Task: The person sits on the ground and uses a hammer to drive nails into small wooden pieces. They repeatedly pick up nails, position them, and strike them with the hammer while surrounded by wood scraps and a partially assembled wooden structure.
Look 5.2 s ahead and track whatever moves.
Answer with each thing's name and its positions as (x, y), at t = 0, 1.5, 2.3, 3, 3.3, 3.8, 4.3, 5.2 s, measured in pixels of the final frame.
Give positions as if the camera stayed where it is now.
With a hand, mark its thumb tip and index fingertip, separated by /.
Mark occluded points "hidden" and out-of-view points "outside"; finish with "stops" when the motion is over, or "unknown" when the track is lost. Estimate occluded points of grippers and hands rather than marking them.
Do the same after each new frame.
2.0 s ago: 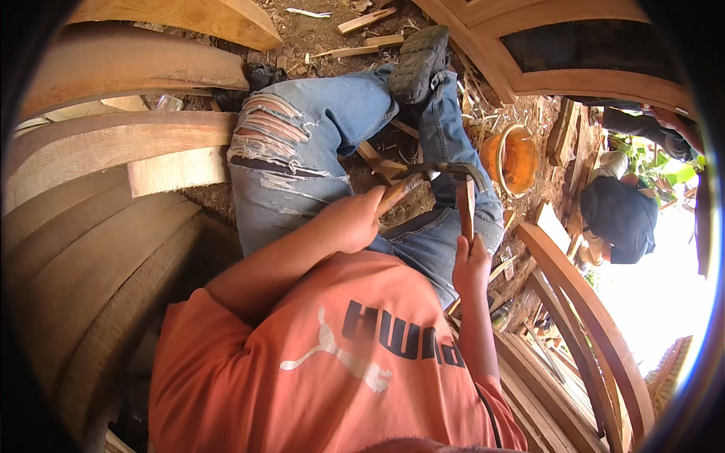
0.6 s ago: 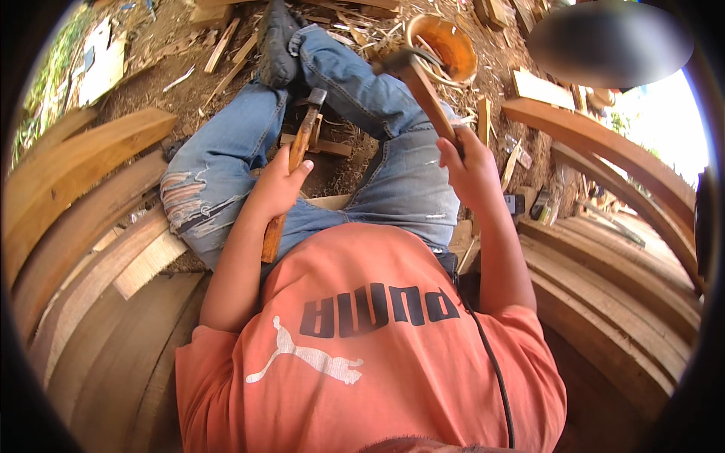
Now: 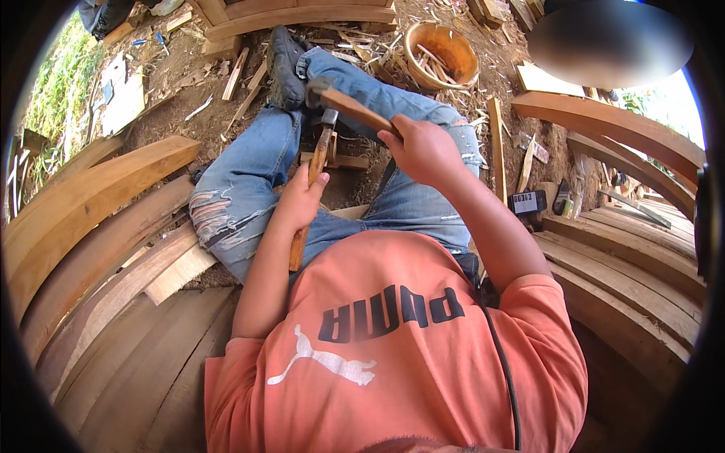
hatchet with wooden handle: (314, 176) (258, 178) (257, 180) (261, 176) (262, 177) (260, 179) (269, 173) (267, 174)
claw hammer with wooden handle: (357, 112) (455, 146) (484, 189) stops
thin tapered wooden stick: hidden (368, 163) (369, 108) (381, 50) (410, 33) (402, 50) (357, 137) (357, 146)
left hand: (326, 174)/(318, 169) (257, 162)/(267, 154) (255, 157)/(259, 155) (262, 156)/(264, 157) (262, 155)/(264, 158) (261, 155)/(263, 157) (276, 153)/(274, 155) (271, 161)/(268, 154)
right hand: (384, 133)/(402, 134) (472, 175)/(480, 163) (418, 129)/(421, 117) (465, 93)/(437, 107) (465, 100)/(438, 109) (437, 108)/(416, 116) (375, 152)/(376, 164) (372, 157)/(375, 169)

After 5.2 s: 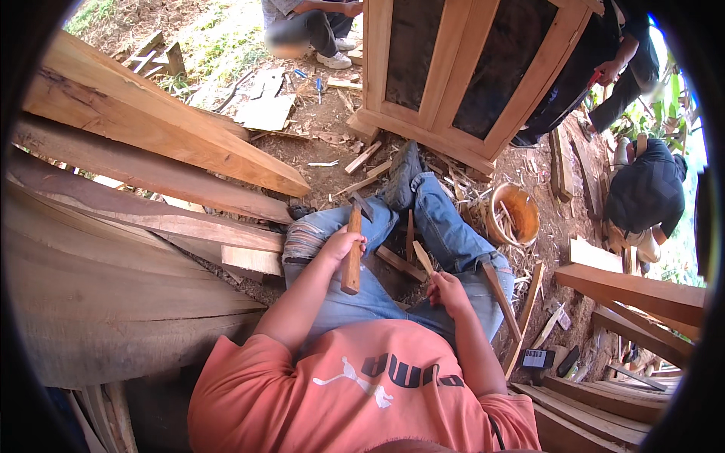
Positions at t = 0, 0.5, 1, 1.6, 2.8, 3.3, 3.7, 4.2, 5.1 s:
hatchet with wooden handle: (353, 243) (353, 242) (361, 246) (362, 243) (525, 319) (518, 360) (509, 352) (498, 330) (425, 277)
claw hammer with wooden handle: (501, 297) (501, 297) (478, 262) hidden (345, 130) stops
thin tapered wooden stick: (425, 260) (416, 281) (416, 281) (416, 281) (416, 281) (415, 280) (425, 279) (398, 228) (392, 249)
left hand: (362, 236)/(362, 230) (362, 238)/(362, 230) (369, 237)/(368, 230) (371, 237)/(370, 229) (381, 272)/(379, 272) (415, 290)/(416, 288) (420, 274)/(421, 272) (392, 225)/(394, 218) (389, 249)/(385, 246)
right hand: (434, 273)/(431, 283) (439, 283)/(450, 271) (476, 297)/(476, 304) (363, 157)/(369, 150) (531, 294)/(534, 281) (522, 339)/(525, 328) (513, 330)/(515, 319) (498, 307)/(503, 295) (418, 277)/(415, 264)

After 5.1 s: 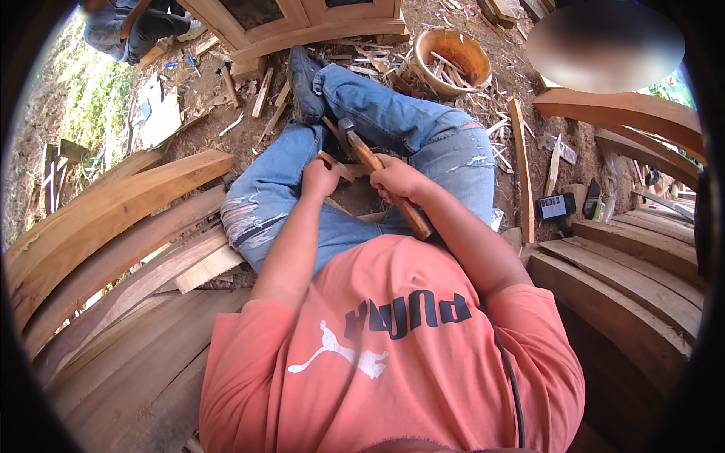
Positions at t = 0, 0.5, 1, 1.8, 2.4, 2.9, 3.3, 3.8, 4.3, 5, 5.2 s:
hatchet with wooden handle: (381, 176) (376, 179) (370, 177) (364, 177) (361, 173) stops
thin tapered wooden stick: (334, 164) (327, 162) (323, 160) (317, 162) stops
left hand: (334, 165)/(329, 163) (331, 158)/(324, 158) (326, 157)/(320, 155) (321, 157)/(316, 160) stops
right hand: (373, 181)/(363, 167) (369, 189)/(358, 174) (358, 175)/(348, 165) (352, 172)/(341, 162) (351, 166)/(340, 151) (346, 171)/(338, 155) stops

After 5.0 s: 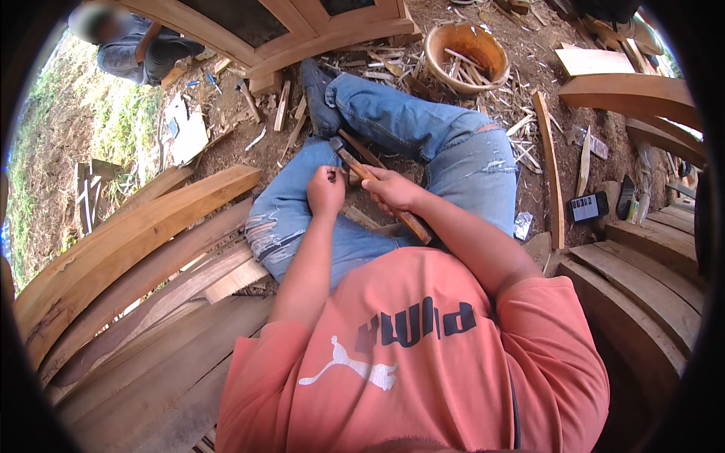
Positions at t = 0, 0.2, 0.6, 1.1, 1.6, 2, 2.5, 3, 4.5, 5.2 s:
hatchet with wooden handle: (377, 188) (377, 188) (382, 186) (386, 186) (382, 186) (380, 187) (387, 188) (393, 181) (396, 175) (458, 158)
thin tapered wooden stick: (334, 174) (336, 172) (346, 176) (340, 172) (338, 169) (337, 170) (341, 171) (347, 169) (370, 186) (386, 189)
left hand: (340, 165)/(336, 169) (340, 166)/(336, 169) (352, 173)/(347, 176) (346, 167)/(340, 170) (344, 165)/(338, 167) (344, 165)/(340, 169) (347, 167)/(343, 169) (354, 165)/(350, 165) (353, 170)/(352, 171) (388, 183)/(383, 179)
right hand: (363, 184)/(357, 167) (362, 185)/(356, 167) (368, 182)/(361, 165) (373, 181)/(365, 164) (368, 184)/(363, 166) (367, 184)/(362, 165) (373, 190)/(370, 175) (382, 186)/(384, 182) (382, 176)/(383, 169) (450, 138)/(434, 132)

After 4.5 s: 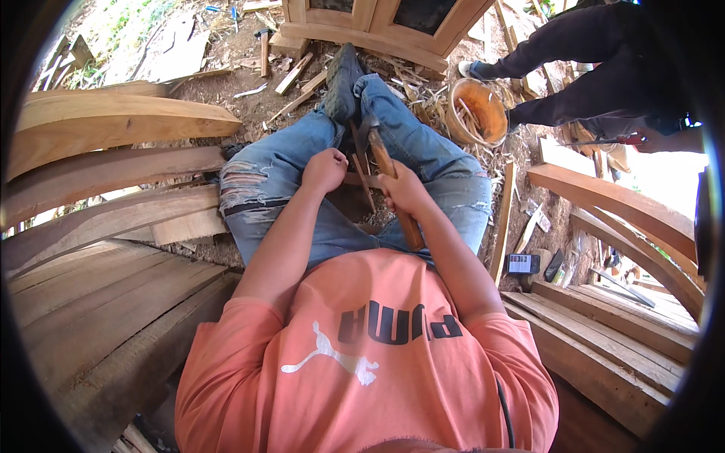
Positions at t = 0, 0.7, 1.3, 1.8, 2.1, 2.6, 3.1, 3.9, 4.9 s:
hatchet with wooden handle: (391, 181) (450, 187) (448, 177) (441, 173) (440, 179) (438, 188) (432, 196) (422, 193) (433, 192)
thin tapered wooden stick: (362, 181) (359, 192) (373, 168) (347, 183) (356, 180) (367, 178) (375, 185) (383, 218) (366, 197)
left hand: (346, 161)/(342, 162) (358, 187)/(354, 183) (352, 174)/(349, 172) (349, 179)/(346, 179) (357, 179)/(354, 175) (366, 170)/(365, 172) (364, 174)/(369, 174) (343, 210)/(354, 209) (363, 197)/(369, 210)
right hand: (380, 176)/(380, 171) (453, 169)/(437, 160) (450, 162)/(434, 152) (443, 166)/(428, 160) (436, 175)/(428, 166) (428, 180)/(424, 177) (412, 203)/(420, 190) (423, 217)/(428, 195) (430, 219)/(445, 195)

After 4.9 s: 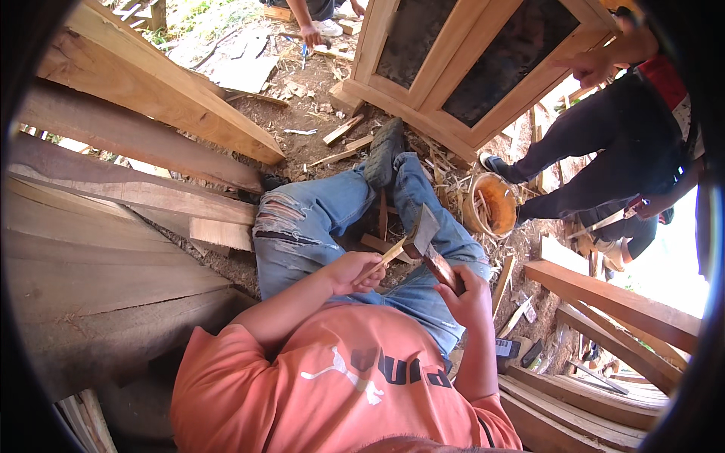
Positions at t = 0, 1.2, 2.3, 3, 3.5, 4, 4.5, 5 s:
hatchet with wooden handle: (442, 266) (391, 304) (393, 307) (393, 253) (393, 252) (389, 254) (395, 251) (396, 246)
thin tapered wooden stick: (385, 258) (396, 226) (391, 233) (365, 221) (365, 218) (367, 231) (376, 219) (375, 216)
left hand: (380, 257)/(382, 270) (371, 244)/(383, 254) (363, 246)/(376, 254) (366, 216)/(362, 220) (371, 213)/(367, 211) (374, 216)/(368, 217) (378, 214)/(373, 214) (377, 214)/(373, 211)
right hand: (434, 288)/(451, 271) (392, 320)/(407, 301) (388, 321)/(402, 306) (382, 237)/(379, 247) (384, 262)/(390, 241) (384, 265)/(393, 246) (388, 264)/(400, 241) (388, 259)/(401, 236)

